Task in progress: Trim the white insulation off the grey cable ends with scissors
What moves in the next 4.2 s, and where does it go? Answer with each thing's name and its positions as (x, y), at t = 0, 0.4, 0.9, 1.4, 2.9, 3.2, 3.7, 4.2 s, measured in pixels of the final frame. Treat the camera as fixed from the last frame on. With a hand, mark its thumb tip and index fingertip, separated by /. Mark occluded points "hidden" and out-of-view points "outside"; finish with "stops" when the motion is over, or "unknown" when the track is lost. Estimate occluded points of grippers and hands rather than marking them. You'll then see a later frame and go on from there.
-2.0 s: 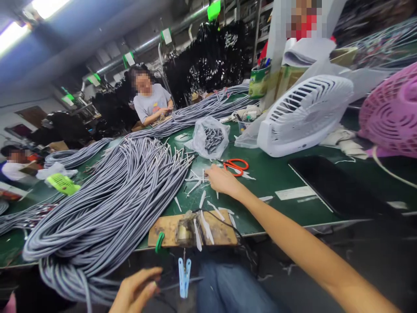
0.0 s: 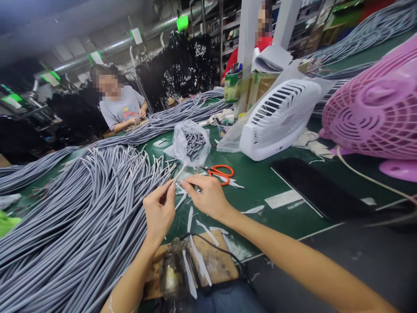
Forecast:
left hand: (174, 185)/(176, 180) (176, 187)/(180, 183) (174, 186)/(176, 181) (175, 187)/(177, 182) (177, 189)/(178, 187) (175, 191)/(176, 190) (166, 183)/(169, 186) (172, 187)/(175, 189)
right hand: (182, 181)/(180, 188) (182, 184)/(182, 194) (183, 182)/(184, 191) (183, 183)/(185, 193) (180, 183)/(183, 194) (180, 189)/(180, 195) (175, 192)/(175, 199) (179, 183)/(182, 192)

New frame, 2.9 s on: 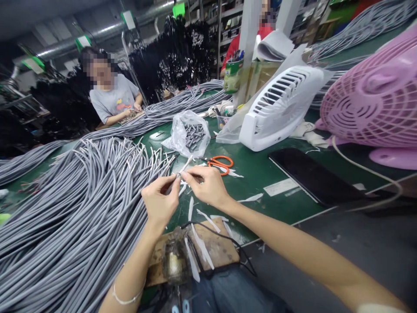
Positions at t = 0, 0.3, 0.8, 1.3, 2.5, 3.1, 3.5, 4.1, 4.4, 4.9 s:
grey cable: (177, 177) (176, 179) (167, 174) (173, 176) (175, 177) (162, 171) (166, 171) (152, 172) (169, 181) (166, 176)
left hand: (179, 178)/(180, 176) (177, 180)/(178, 179) (167, 173)/(170, 176) (174, 176)/(176, 178) unknown
right hand: (182, 172)/(184, 183) (182, 178)/(182, 184) (178, 180)/(177, 188) (181, 172)/(183, 181) (180, 173)/(180, 182) (206, 173)/(208, 181) (253, 161)/(255, 169) (172, 166)/(168, 169) (177, 175)/(172, 178) (179, 175)/(178, 182)

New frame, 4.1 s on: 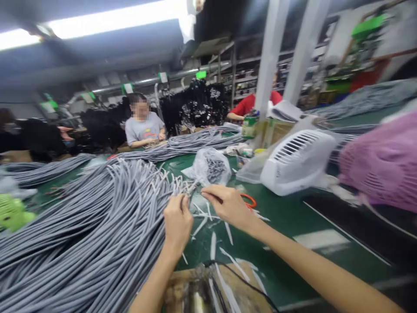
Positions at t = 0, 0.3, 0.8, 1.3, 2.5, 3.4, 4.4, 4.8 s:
grey cable: (187, 196) (203, 207) (201, 202) (202, 202) (199, 205) (206, 206) (203, 199) (207, 201)
left hand: (187, 197)/(192, 197) (199, 207)/(205, 208) (203, 205)/(204, 201) (203, 205)/(206, 207) (204, 206)/(207, 210) (206, 204)/(206, 215) (207, 200)/(204, 208) (207, 202)/(206, 210)
right hand: (210, 193)/(204, 195) (215, 203)/(207, 205) (215, 203)/(211, 210) (215, 205)/(212, 213) (214, 244)/(208, 250) (213, 210)/(212, 221) (219, 192)/(218, 194) (214, 201)/(211, 207)

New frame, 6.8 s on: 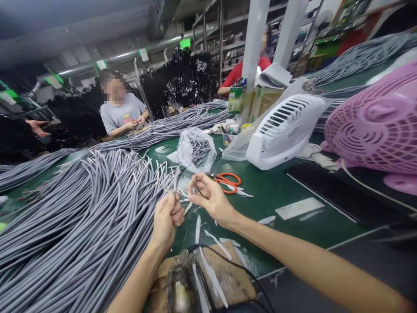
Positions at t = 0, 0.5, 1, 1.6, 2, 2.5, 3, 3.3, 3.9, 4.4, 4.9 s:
grey cable: (175, 190) (174, 190) (182, 196) (181, 195) (174, 193) (181, 191) (186, 196) stops
left hand: (178, 191)/(179, 201) (174, 191)/(173, 191) (181, 199)/(183, 198) (182, 200)/(183, 190) (176, 200)/(187, 202) (186, 198)/(169, 207) (190, 203)/(184, 193) (185, 196)/(186, 199) (184, 195)/(185, 192) (187, 197)/(188, 197) (187, 197)/(188, 196)
right hand: (184, 199)/(192, 185) (195, 182)/(200, 177) (185, 193)/(184, 198) (193, 194)/(193, 202) (205, 202)/(199, 210) (191, 195)/(195, 184) (193, 197)/(184, 202) (195, 194)/(188, 197) (192, 188)/(194, 191) (188, 192)/(189, 197) (190, 191)/(191, 195)

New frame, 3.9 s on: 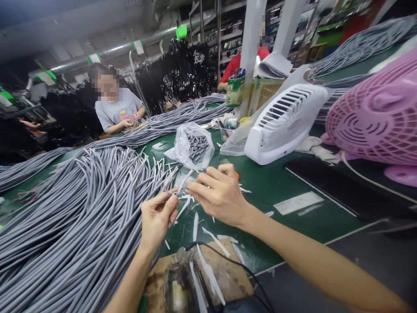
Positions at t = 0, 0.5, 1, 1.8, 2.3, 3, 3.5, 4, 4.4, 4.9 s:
grey cable: (177, 193) (179, 194) (178, 194) (180, 193) (174, 192) (173, 192) (167, 196) (171, 189) (175, 192) (177, 197)
left hand: (178, 194)/(181, 190) (181, 196)/(184, 195) (181, 196)/(184, 195) (185, 198)/(184, 190) (179, 197)/(177, 202) (172, 190)/(175, 199) (153, 189)/(151, 198) (176, 193)/(168, 184) (174, 197)/(173, 199) (177, 199)/(178, 199)
right hand: (187, 187)/(190, 189) (183, 191)/(184, 195) (185, 190)/(187, 193) (183, 192)/(185, 198) (211, 168)/(208, 176) (183, 198)/(183, 206) (184, 189)/(186, 195) (211, 156)/(210, 161) (187, 186)/(189, 182) (188, 190)/(191, 193)

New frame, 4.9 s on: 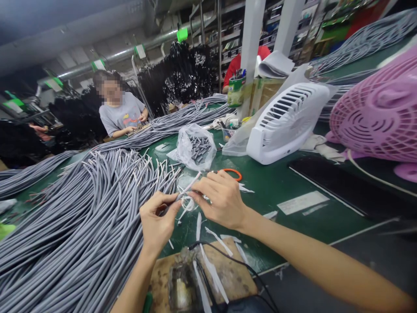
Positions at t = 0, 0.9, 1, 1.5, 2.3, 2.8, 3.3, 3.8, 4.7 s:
grey cable: (180, 197) (182, 194) (181, 195) (188, 192) (183, 194) (184, 203) (175, 190) (172, 189) (178, 193)
left hand: (180, 199)/(181, 199) (181, 200)/(179, 194) (181, 200)/(184, 195) (175, 204)/(187, 210) (185, 199)/(168, 211) (148, 189)/(134, 202) (174, 193)/(174, 191) (173, 193)/(168, 185) (180, 199)/(178, 195)
right hand: (190, 189)/(193, 193) (187, 186)/(194, 191) (188, 185)/(194, 189) (183, 185)/(192, 191) (181, 193)/(186, 186) (185, 190)/(183, 180) (186, 187)/(184, 175) (185, 192)/(185, 185) (195, 185)/(194, 180)

